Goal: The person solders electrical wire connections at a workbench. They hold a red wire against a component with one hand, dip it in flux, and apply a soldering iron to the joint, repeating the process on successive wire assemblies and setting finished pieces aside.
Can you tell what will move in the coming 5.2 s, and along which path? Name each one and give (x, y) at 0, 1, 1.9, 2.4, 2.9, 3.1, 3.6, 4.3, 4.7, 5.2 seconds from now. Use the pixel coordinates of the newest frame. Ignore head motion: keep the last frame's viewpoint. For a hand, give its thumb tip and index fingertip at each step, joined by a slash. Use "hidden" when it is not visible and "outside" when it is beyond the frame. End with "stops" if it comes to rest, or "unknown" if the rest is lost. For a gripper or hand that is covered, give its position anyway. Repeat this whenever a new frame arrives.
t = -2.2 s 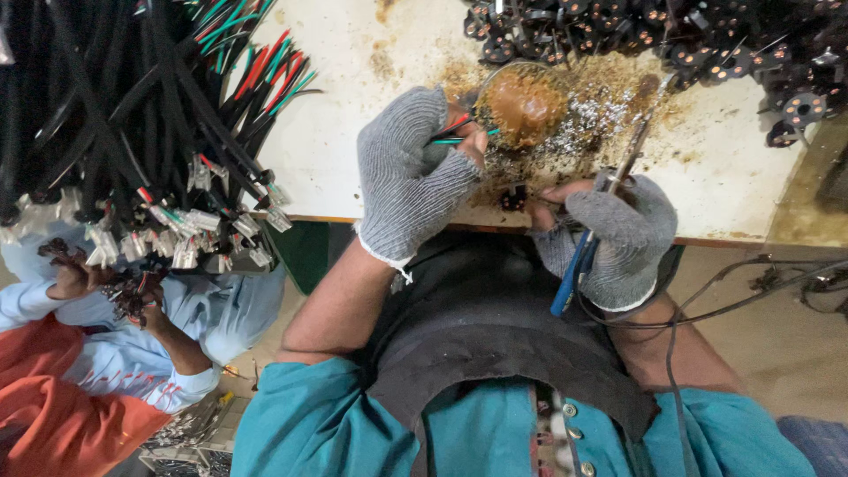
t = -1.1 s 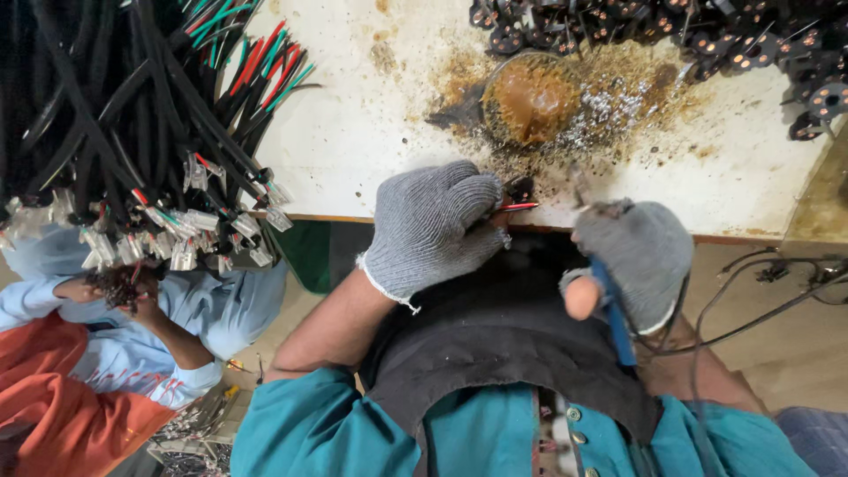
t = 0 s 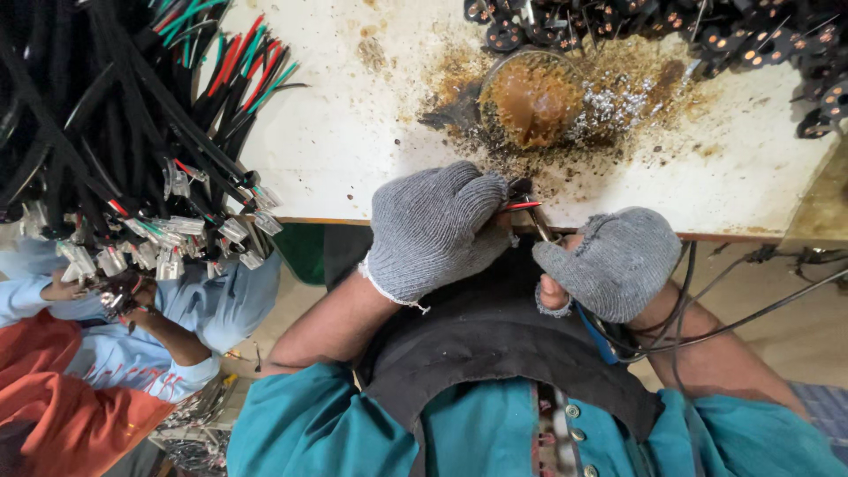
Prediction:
blue-handled soldering iron: (567, 272) (578, 286) (572, 282) (575, 284) (594, 273) (632, 253) (617, 215) (615, 235) (615, 235) (621, 253)
black sleeved cable with red and green wires: (507, 207) (504, 211) (505, 210) (505, 212) (505, 212) (505, 212) (507, 213) (499, 236) (506, 237) (498, 251)
round black switch part with copper contacts: (521, 188) (521, 188) (521, 188) (521, 188) (521, 188) (521, 188) (519, 189) (509, 193) (512, 192) (495, 203)
left hand: (507, 218)/(490, 205) (505, 223)/(493, 205) (507, 226)/(492, 207) (505, 222)/(493, 205) (504, 224)/(492, 207) (504, 223)/(487, 210) (503, 232)/(489, 208) (504, 257)/(496, 239) (498, 271)/(497, 236) (504, 267)/(495, 262)
right hand: (549, 276)/(539, 256) (559, 283)/(550, 259) (542, 279)/(548, 260) (542, 287)/(549, 264) (541, 261)/(560, 237) (574, 259)/(587, 224) (526, 216)/(579, 192) (525, 250)/(561, 227) (532, 251)/(555, 230) (536, 244)/(540, 242)

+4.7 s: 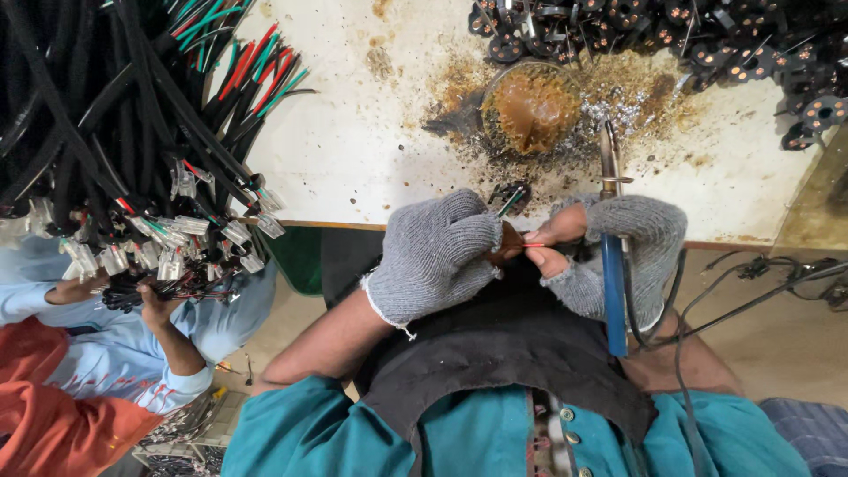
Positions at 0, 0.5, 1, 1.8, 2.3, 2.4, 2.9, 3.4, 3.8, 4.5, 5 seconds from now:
blue-handled soldering iron: (612, 236) (617, 255) (646, 215) (640, 214) (638, 214) (637, 215) (635, 227) (642, 284) (582, 252) (581, 242) (618, 273)
black sleeved cable with red and green wires: (506, 238) (499, 252) (437, 127) (441, 121) (439, 123) (447, 123) (438, 149) (504, 296) (498, 233) (502, 215) (505, 216)
round black switch part with copper contacts: (511, 197) (495, 208) (443, 65) (450, 59) (453, 59) (459, 61) (438, 85) (546, 261) (517, 218) (515, 204) (517, 207)
left hand: (498, 273)/(498, 238) (505, 268)/(497, 261) (475, 129)/(454, 131) (486, 125)/(462, 121) (488, 123)/(463, 121) (490, 130)/(469, 128) (480, 148)/(448, 157) (535, 335)/(526, 323) (499, 258)/(489, 235) (500, 232)/(495, 211) (506, 224)/(496, 214)
right hand: (532, 251)/(554, 231) (535, 247)/(540, 244) (564, 208)/(596, 208) (558, 209)/(595, 197) (553, 205)/(580, 193) (555, 210)/(589, 195) (557, 217)/(600, 206) (545, 271)/(558, 251) (526, 231)/(542, 235) (526, 229)/(535, 213) (554, 288)/(561, 231)

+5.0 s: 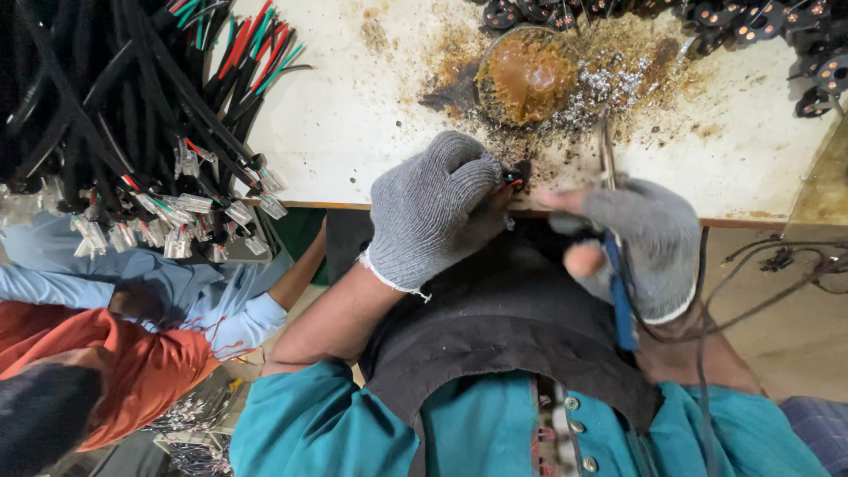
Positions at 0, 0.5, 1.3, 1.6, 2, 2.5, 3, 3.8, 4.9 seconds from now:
blue-handled soldering iron: (613, 238) (575, 262) (566, 259) (572, 263) (565, 260) (566, 261) (566, 260) (569, 259) (616, 227)
right hand: (548, 256)/(556, 199) (543, 258)/(549, 243) (546, 260)/(554, 260) (542, 259)/(549, 241) (552, 264)/(556, 257) (546, 257)/(544, 243) (547, 268)/(542, 244) (541, 258)/(545, 242) (567, 233)/(576, 221)

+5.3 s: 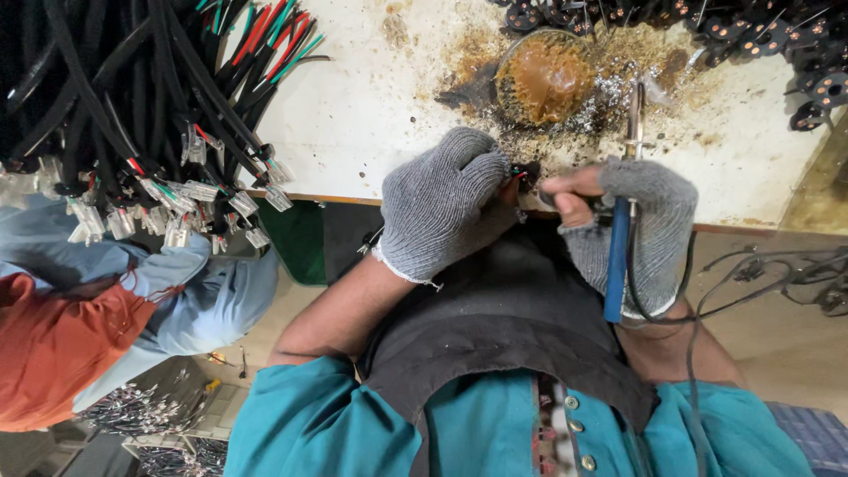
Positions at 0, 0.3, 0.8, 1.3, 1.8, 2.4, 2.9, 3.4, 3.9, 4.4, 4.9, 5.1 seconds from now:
blue-handled soldering iron: (624, 205) (664, 204) (581, 237) (819, 163) (712, 184) (653, 189) (679, 188) (693, 202) (595, 211) (596, 186) (598, 218) (595, 227)
black sleeved cable with red and green wires: (507, 178) (500, 174) (482, 171) (487, 169) (486, 169) (487, 171) (486, 170) (486, 169) (489, 167) (483, 173) (495, 175) (494, 180)
round black switch part with copper contacts: (521, 172) (511, 167) (495, 165) (497, 164) (496, 164) (498, 164) (497, 164) (497, 165) (499, 163) (495, 166) (505, 171) (506, 175)
round black switch part with copper contacts and metal tab: hidden hidden hidden hidden (611, 153) (573, 161) (571, 162) (571, 162) (535, 192) (557, 154) (570, 164) (558, 175)
left hand: (511, 188)/(496, 178) (503, 186)/(488, 178) (487, 183)/(471, 170) (490, 176)/(474, 173) (490, 179)/(472, 173) (489, 182)/(475, 171) (490, 181)/(474, 170) (491, 176)/(473, 171) (488, 181)/(476, 166) (489, 179)/(475, 167) (494, 187)/(478, 178) (494, 187)/(474, 181)
right hand: (575, 202)/(587, 189) (574, 186)/(582, 170) (529, 224)/(540, 213) (725, 143)/(757, 129) (623, 156)/(711, 130) (578, 170)/(596, 173) (608, 180)/(625, 174) (621, 185)/(680, 161) (539, 200)/(549, 191) (552, 179)/(560, 173) (562, 201)/(555, 224) (536, 190)/(547, 191)

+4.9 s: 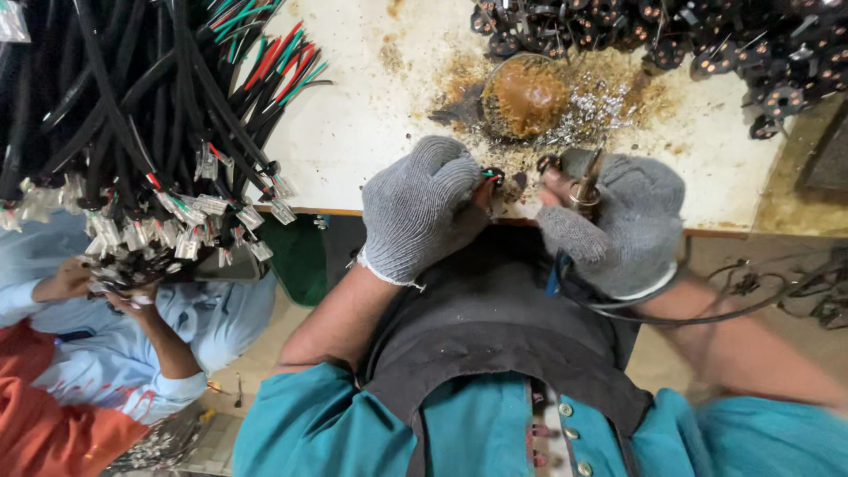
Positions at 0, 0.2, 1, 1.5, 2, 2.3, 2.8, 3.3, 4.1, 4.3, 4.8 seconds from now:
blue-handled soldering iron: (578, 215) (575, 221) (619, 217) (615, 232) (570, 263) (557, 258) (554, 258) (545, 256) (554, 255) (553, 256) (544, 255)
round black switch part with copper contacts and metal tab: (550, 166) (538, 174) (552, 177) (528, 185) (511, 186) (511, 186) (516, 179) stops
right hand: (545, 202)/(540, 221) (520, 190)/(530, 190) (544, 203)/(576, 198) (547, 209)/(553, 191) (527, 279)/(540, 243) (529, 268)/(561, 269) (536, 264)/(562, 260) (528, 258)/(552, 253) (533, 271)/(535, 266) (536, 271)/(550, 260) (529, 258)/(549, 250)

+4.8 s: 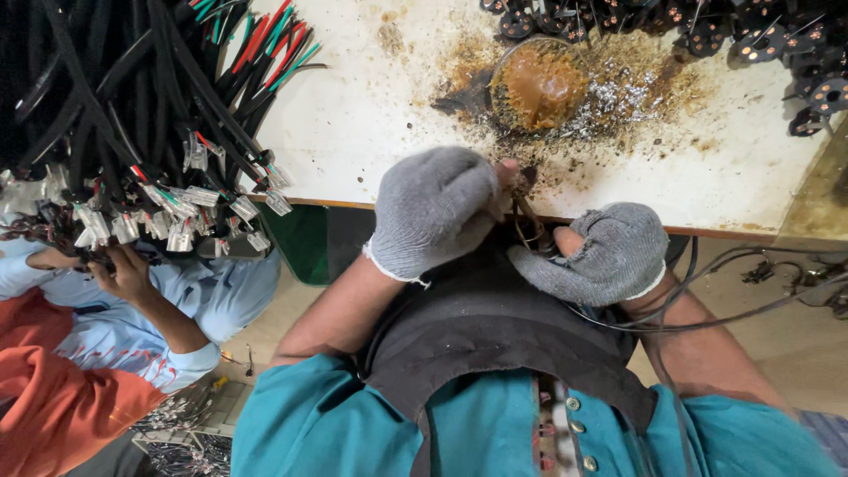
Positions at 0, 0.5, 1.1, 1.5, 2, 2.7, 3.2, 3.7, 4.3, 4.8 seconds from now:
blue-handled soldering iron: (550, 258) (608, 274) (655, 250) (580, 224) (623, 208) (583, 209) (585, 222) (622, 259) (632, 278) (639, 247)
round black switch part with copper contacts and metal tab: (522, 183) (518, 185) (515, 190) (495, 204) (526, 192) (526, 181) (525, 188) (530, 193) stops
black sleeved cable with red and green wires: hidden hidden hidden hidden hidden (158, 49) (353, 173) (490, 258) (473, 248) (500, 239)
left hand: (493, 204)/(512, 181) (492, 195)/(509, 169) (495, 202)/(496, 187) (488, 215)/(482, 211) (495, 231)/(516, 215) (174, 96)/(132, 67) (360, 168)/(363, 158) (462, 305)/(480, 249) (503, 265)/(504, 229) (516, 249)/(506, 237)
right hand: (534, 260)/(556, 254) (560, 279)/(583, 264) (594, 257)/(597, 238) (550, 201)/(554, 189) (548, 193)/(570, 204) (517, 195)/(546, 201) (521, 199)/(548, 202) (547, 252)/(553, 247) (548, 268)/(551, 262) (548, 250)/(596, 221)

